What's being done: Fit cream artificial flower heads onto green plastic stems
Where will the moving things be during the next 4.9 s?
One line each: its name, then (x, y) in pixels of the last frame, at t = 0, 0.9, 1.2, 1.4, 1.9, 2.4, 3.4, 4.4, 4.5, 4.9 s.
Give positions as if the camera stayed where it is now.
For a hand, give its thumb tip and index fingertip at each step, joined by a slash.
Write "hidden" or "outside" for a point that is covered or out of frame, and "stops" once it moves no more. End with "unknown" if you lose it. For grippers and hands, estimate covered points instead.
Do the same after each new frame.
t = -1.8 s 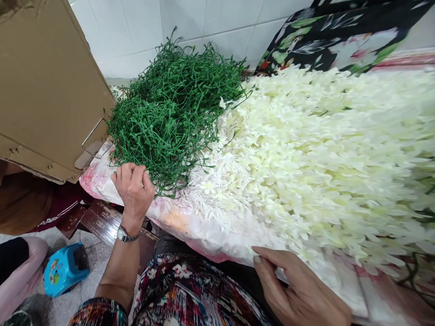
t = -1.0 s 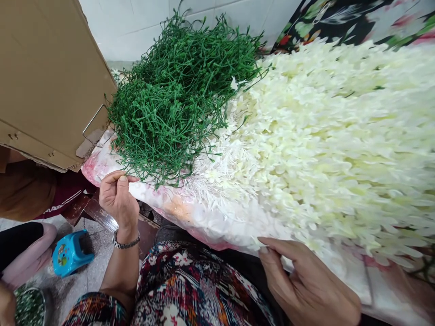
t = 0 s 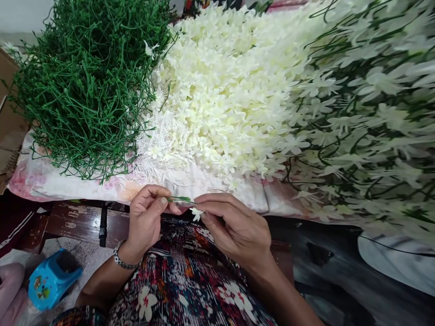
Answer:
green plastic stem: (178, 199) (181, 201) (189, 209) (191, 210) (193, 214) (197, 216) stops
cream flower head: (197, 213) (205, 215) (198, 214) (199, 214) (200, 218) stops
left hand: (169, 199)/(169, 196) (180, 202)/(191, 201) (188, 209)/(199, 211) (190, 209)/(201, 213) (193, 214)/(202, 220) (194, 216)/(200, 224) (193, 215)/(201, 223) (191, 217)/(196, 226) stops
right hand: (203, 212)/(195, 209) (210, 215)/(204, 210) (205, 217)/(199, 212) (207, 215)/(200, 214) (207, 219)/(201, 220) (208, 218)/(207, 222) (207, 221)/(204, 222) (205, 221)/(205, 225) (205, 220)/(204, 223) (204, 219)/(203, 220)

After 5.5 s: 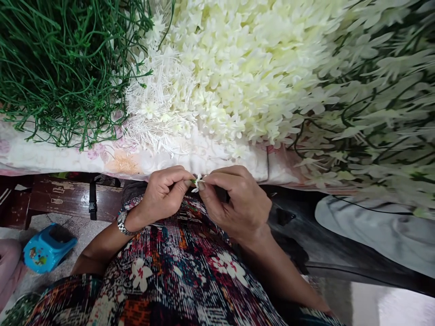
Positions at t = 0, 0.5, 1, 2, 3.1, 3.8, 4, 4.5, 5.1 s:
green plastic stem: (192, 181) (191, 179) (192, 179) (189, 180) (173, 215) (173, 212) (172, 213) (165, 224) (168, 216)
cream flower head: (198, 183) (196, 181) (196, 179) (193, 180) (191, 179) (188, 178) (186, 179) (188, 185) (189, 184)
left hand: (193, 179)/(196, 192) (191, 179)/(195, 189) (189, 177)/(192, 189) (189, 178)/(191, 190) (185, 177)/(189, 183) (185, 177)/(187, 181) (184, 178)/(182, 178) (192, 183)/(187, 185) (190, 182)/(188, 190)
right hand: (200, 183)/(205, 181) (200, 182)/(199, 181) (199, 178)/(199, 179) (198, 183)/(195, 179) (196, 180)/(194, 181) (196, 181)/(191, 176) (216, 182)/(215, 171) (199, 190)/(193, 186) (196, 186)/(192, 187)

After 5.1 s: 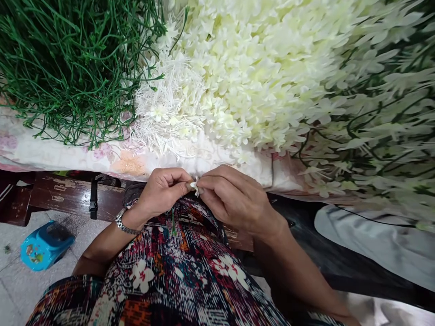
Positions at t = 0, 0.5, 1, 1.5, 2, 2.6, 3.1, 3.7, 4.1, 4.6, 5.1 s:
green plastic stem: (173, 217) (190, 205) (191, 188) (191, 183) hidden hidden hidden (203, 198) (189, 192) (191, 174) (202, 164)
cream flower head: (195, 187) (201, 185) (199, 187) (197, 183) (220, 173) (222, 198) (212, 191) (186, 187) (176, 187) (170, 173) (187, 163)
cream flower head: hidden hidden hidden hidden hidden hidden hidden hidden hidden (248, 152) (229, 166)
left hand: (196, 185)/(194, 193) (196, 184)/(200, 189) (201, 187)/(194, 188) (195, 182)/(195, 186) (215, 173)/(215, 180) (216, 198)/(221, 203) (212, 190)/(214, 199) (185, 191)/(185, 188) (195, 193)/(201, 188) (199, 177)/(200, 179) (224, 173)/(216, 168)
right hand: (203, 189)/(199, 190) (208, 187)/(202, 188) (208, 192)/(204, 184) (207, 188)/(202, 185) (231, 176)/(226, 177) (229, 204)/(227, 202) (217, 196)/(215, 193) (217, 198)/(214, 187) (204, 199)/(191, 197) (254, 163)/(247, 153) unknown

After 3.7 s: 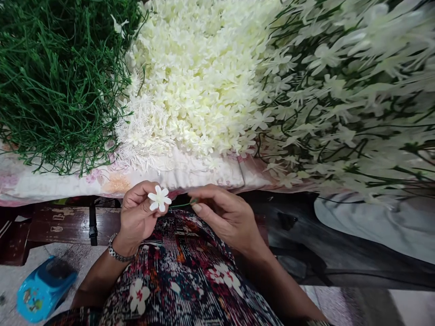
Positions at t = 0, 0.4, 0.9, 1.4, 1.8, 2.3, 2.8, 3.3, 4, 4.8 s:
green plastic stem: (178, 206) (168, 202) (170, 187) (175, 177) (169, 186) (163, 181) (165, 183) stops
cream flower head: (160, 198) (159, 200) (152, 189) (162, 178) (156, 186) (151, 187) (153, 190) (154, 191) (150, 191) (150, 188)
cream flower head: hidden hidden (214, 163) (199, 176) (185, 188) (179, 186) (180, 186) (180, 186) (178, 187) (179, 193)
white plastic stamen: hidden hidden hidden hidden hidden hidden (193, 188) (189, 188) (185, 190) (186, 198)
left hand: (158, 201)/(160, 199) (175, 203)/(179, 197) (176, 189)/(178, 190) (191, 183)/(188, 179) (183, 189)/(179, 189) (174, 185)/(171, 183) (177, 186)/(173, 184) (177, 187)/(175, 187) (174, 189)/(173, 186) (173, 188)/(174, 187)
right hand: (194, 205)/(189, 196) (181, 207)/(171, 207) (220, 170)/(213, 163) unknown

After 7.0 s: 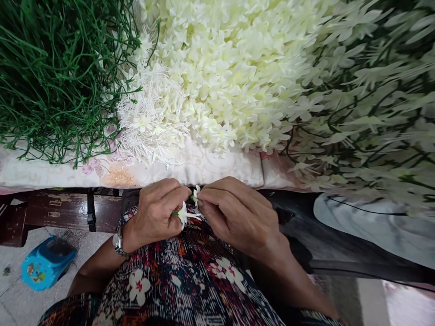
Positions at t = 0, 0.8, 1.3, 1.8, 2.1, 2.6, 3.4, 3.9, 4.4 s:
green plastic stem: (190, 198) (185, 200) (183, 201) (187, 193) (188, 194) (187, 191) (177, 188) (183, 195) (184, 194)
cream flower head: (183, 215) (187, 209) (187, 207) (179, 206) (178, 204) (181, 202) (164, 188) (169, 196) (174, 195)
left hand: (179, 206)/(190, 204) (178, 201)/(182, 207) (182, 199)/(184, 204) (176, 200)/(191, 199) (182, 198)/(192, 201) (177, 198)/(189, 202) (182, 191)/(183, 196) (186, 202)/(185, 210) (180, 198)/(188, 204)
right hand: (204, 200)/(198, 200) (198, 195)/(193, 197) (195, 194)/(189, 195) (199, 198)/(195, 195) (202, 197)/(196, 196) (199, 194)/(193, 193) (208, 199)/(206, 190) (201, 203)/(194, 199) (198, 199)/(191, 199)

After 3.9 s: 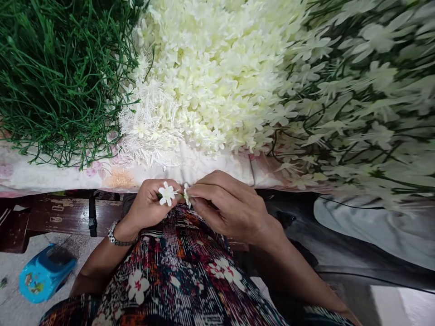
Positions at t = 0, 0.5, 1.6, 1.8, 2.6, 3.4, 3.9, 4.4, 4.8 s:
left hand: (181, 199)/(181, 206) (177, 197)/(184, 202) (179, 191)/(185, 173) (176, 187)/(182, 175) (175, 187)/(183, 180) (171, 188)/(183, 182) (165, 185)/(176, 178) (171, 183)/(178, 177) (174, 185)/(181, 179)

